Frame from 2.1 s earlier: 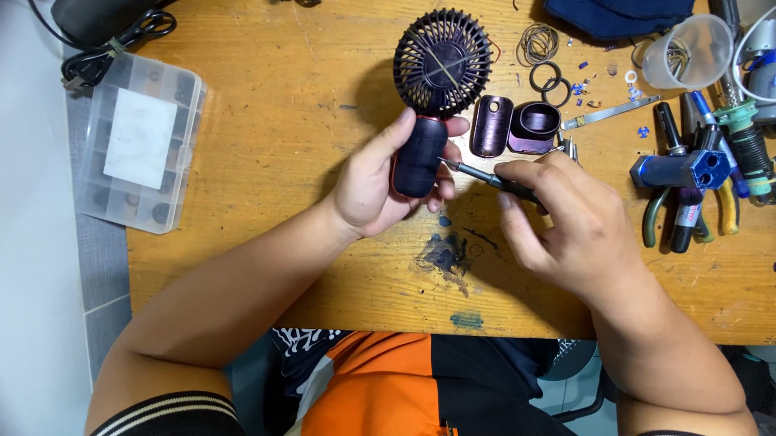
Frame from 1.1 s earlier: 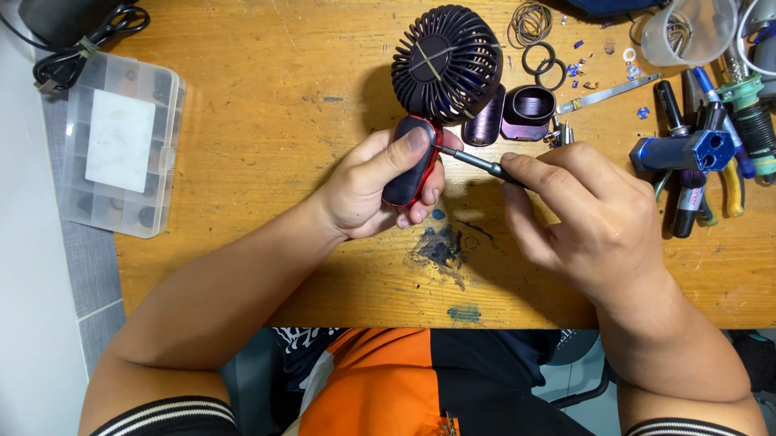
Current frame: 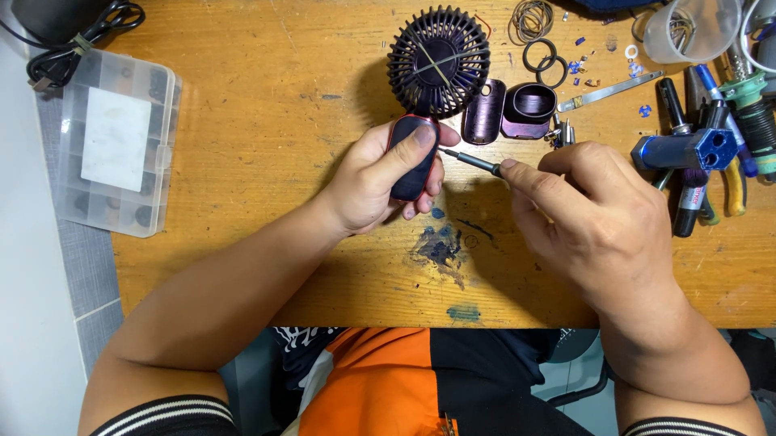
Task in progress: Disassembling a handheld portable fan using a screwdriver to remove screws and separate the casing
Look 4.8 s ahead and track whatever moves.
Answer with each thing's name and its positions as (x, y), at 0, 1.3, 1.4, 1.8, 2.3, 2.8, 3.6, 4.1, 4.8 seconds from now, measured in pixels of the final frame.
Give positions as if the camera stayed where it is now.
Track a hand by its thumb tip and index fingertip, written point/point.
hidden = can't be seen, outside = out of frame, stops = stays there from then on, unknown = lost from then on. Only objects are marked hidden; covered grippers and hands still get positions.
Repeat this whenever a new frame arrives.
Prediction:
dark purple handheld fan with red trim: (430, 99) (424, 94) (424, 94) (420, 88) (418, 86) (421, 87) (405, 80) (404, 78) (402, 67)
slim precision screwdriver: (495, 170) (489, 165) (490, 166) (480, 177) (479, 186) (477, 191) (466, 190) (467, 188) (527, 159)
dark purple handle cover without a hole: (412, 161) (409, 155) (408, 154) (405, 149) (406, 147) (408, 146) (402, 138) (405, 133) (419, 122)
left hand: (426, 130)/(452, 143) (407, 108)/(445, 137) (406, 106)/(447, 134) (403, 100)/(445, 130) (401, 97)/(443, 126) (407, 93)/(446, 119) (395, 91)/(438, 100) (375, 87)/(438, 91) (395, 99)/(426, 86)
right hand: (528, 171)/(510, 163) (503, 172)/(501, 156) (505, 172)/(503, 160) (516, 187)/(490, 168) (486, 197)/(482, 173) (491, 204)/(482, 182) (473, 206)/(474, 187) (473, 198)/(473, 191) (502, 176)/(515, 165)

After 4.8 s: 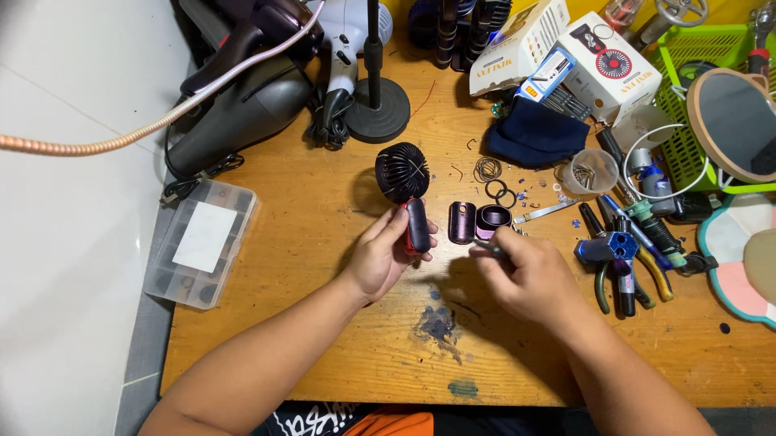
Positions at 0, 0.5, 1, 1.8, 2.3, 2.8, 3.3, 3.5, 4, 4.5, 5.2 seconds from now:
dark purple handheld fan with red trim: (406, 193) (421, 191) (422, 190) (387, 181) (378, 183) (374, 182) (381, 189) (377, 192) (377, 192) (381, 190) (394, 201)
slim precision screwdriver: (493, 249) hidden hidden (467, 244) (464, 240) (464, 240) (465, 247) (464, 250) (464, 248) (469, 250) (458, 242)
dark purple handle cover without a hole: (418, 226) (428, 228) (427, 228) (412, 199) (410, 195) (408, 198) (416, 205) (415, 205) (415, 204) (418, 203) (427, 210)
left hand: (402, 211)/(423, 204) (419, 214)/(426, 217) (423, 211)/(428, 217) (394, 197)/(416, 189) (395, 201)/(410, 188) (401, 203)/(406, 187) (413, 212)/(414, 196) (413, 214)/(411, 196) (415, 215)/(409, 196) (422, 218)/(415, 200) (433, 235)/(425, 216)
right hand: (478, 262)/(487, 254) outside/(491, 15) unknown

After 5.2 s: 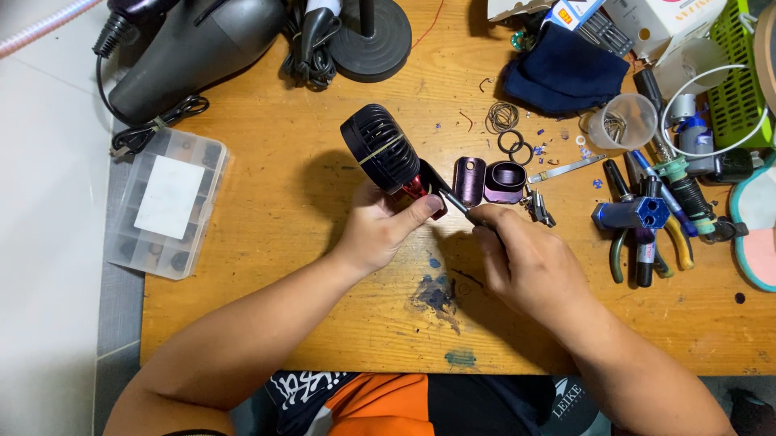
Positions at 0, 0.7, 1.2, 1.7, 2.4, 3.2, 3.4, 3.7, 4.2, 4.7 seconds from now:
dark purple handheld fan with red trim: (390, 161) (402, 165) (382, 156) (362, 150) (396, 160) (411, 162) (417, 166) (414, 163) stops
slim precision screwdriver: (464, 212) (488, 185) (461, 182) (443, 207) (471, 204) (465, 207) (467, 211) (462, 212) (466, 219) (469, 219)
dark purple handle cover without a hole: (433, 182) (468, 189) (436, 187) (438, 178) stops
left hand: (435, 202)/(427, 179) (433, 206)/(436, 176) (398, 190)/(415, 160) (378, 181)/(398, 153) (383, 188)/(432, 166) (424, 200)/(433, 184) (408, 197)/(428, 187) (400, 192)/(419, 183) (400, 191)/(417, 182) (406, 196)/(417, 189)
right hand: (482, 233)/(474, 213) (482, 198)/(482, 201) (452, 194)/(450, 192) (446, 221)/(440, 209) (476, 219)/(466, 201) (475, 219)/(458, 195) (478, 226)/(472, 201) (478, 224)/(464, 206) (477, 230)/(465, 215) (485, 231)/(471, 218)

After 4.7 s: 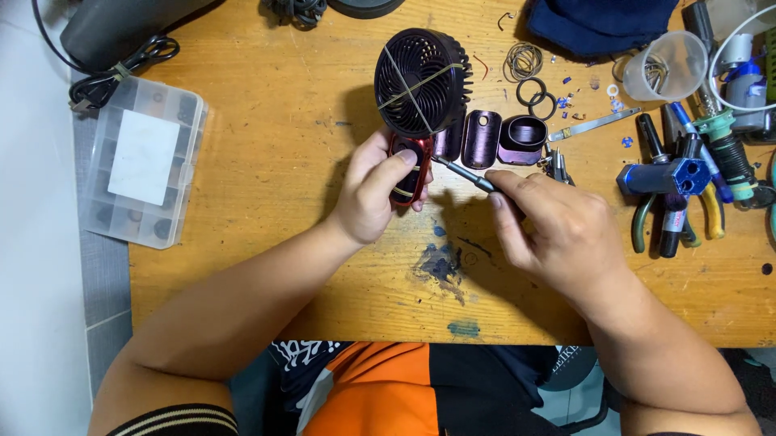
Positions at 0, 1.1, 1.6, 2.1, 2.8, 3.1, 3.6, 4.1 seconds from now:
dark purple handheld fan with red trim: (417, 115) (414, 103) (418, 110) (422, 111) (411, 97) (417, 100) (420, 103) (409, 100)
slim precision screwdriver: (483, 184) (484, 183) (478, 189) (481, 187) (477, 194) stops
left hand: (411, 156)/(423, 148) (408, 143)/(417, 147) (417, 149)/(422, 149) (419, 147)/(421, 149) (407, 131)/(419, 134) (417, 138)/(423, 139) (419, 143)/(423, 144) (410, 136)/(418, 136)
right hand: (500, 197)/(485, 182) (497, 193)/(485, 180) (492, 198)/(481, 187) (489, 198)/(479, 183) (488, 202)/(478, 191) stops

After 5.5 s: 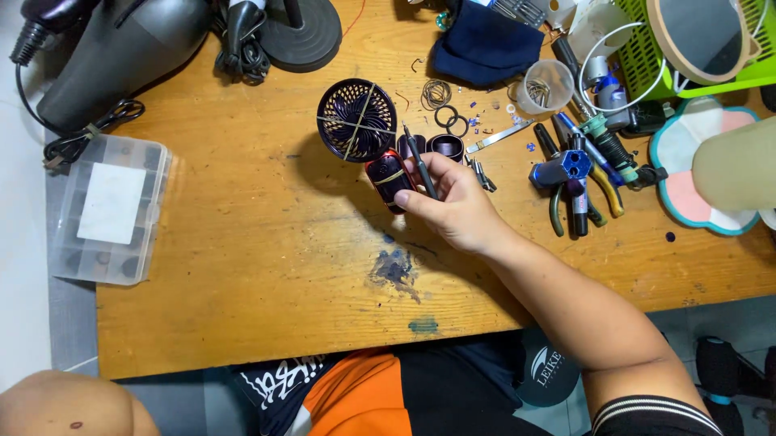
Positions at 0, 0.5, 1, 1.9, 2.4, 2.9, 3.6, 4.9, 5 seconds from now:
dark purple handheld fan with red trim: (369, 142) (365, 152) (361, 156) (358, 164) (354, 167) (372, 148) (355, 162) (302, 136) (301, 136)
slim precision screwdriver: (422, 167) (420, 174) (419, 176) (419, 183) (417, 183) (418, 174) (409, 178) (403, 203) (404, 202)
right hand: (392, 193)/(395, 167) (394, 201)/(396, 173) (395, 203)/(395, 175) (395, 206)/(394, 179) (393, 208)/(392, 181) (404, 201)/(396, 178) (408, 198)/(397, 177) (413, 213)/(400, 199) (416, 212)/(404, 199)

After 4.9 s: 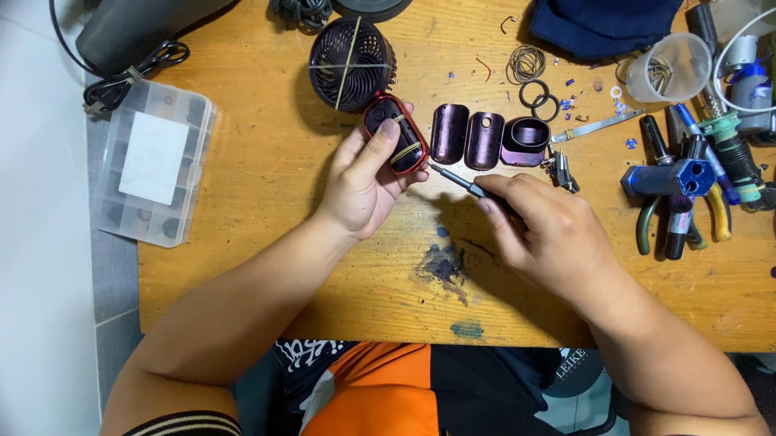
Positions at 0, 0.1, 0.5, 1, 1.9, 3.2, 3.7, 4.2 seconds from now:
dark purple handheld fan with red trim: (367, 93) (366, 94) (372, 97) (366, 97) (376, 102) (378, 112) (354, 115) (365, 104)
left hand: (393, 124)/(411, 109) (395, 125)/(409, 109) (396, 128)/(414, 111) (395, 128)/(413, 108) (388, 125)/(413, 118) (406, 129)/(411, 140) (408, 135)/(406, 115) (409, 152)/(402, 92)
right hand: (488, 203)/(475, 184) (491, 203)/(478, 185) (494, 200)/(484, 182) (493, 199)/(483, 182) (492, 203)/(482, 183) (486, 201)/(475, 185) (476, 215)/(467, 196) (484, 209)/(481, 188)

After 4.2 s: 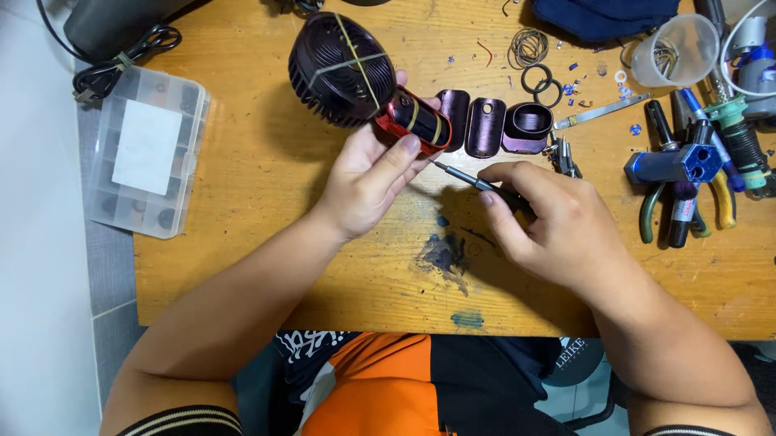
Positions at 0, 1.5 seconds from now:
dark purple handheld fan with red trim: (365, 91) (379, 105)
slim precision screwdriver: (486, 187) (514, 172)
left hand: (410, 140)/(403, 78) (433, 161)/(426, 117)
right hand: (488, 198)/(484, 177) (492, 191)/(504, 193)

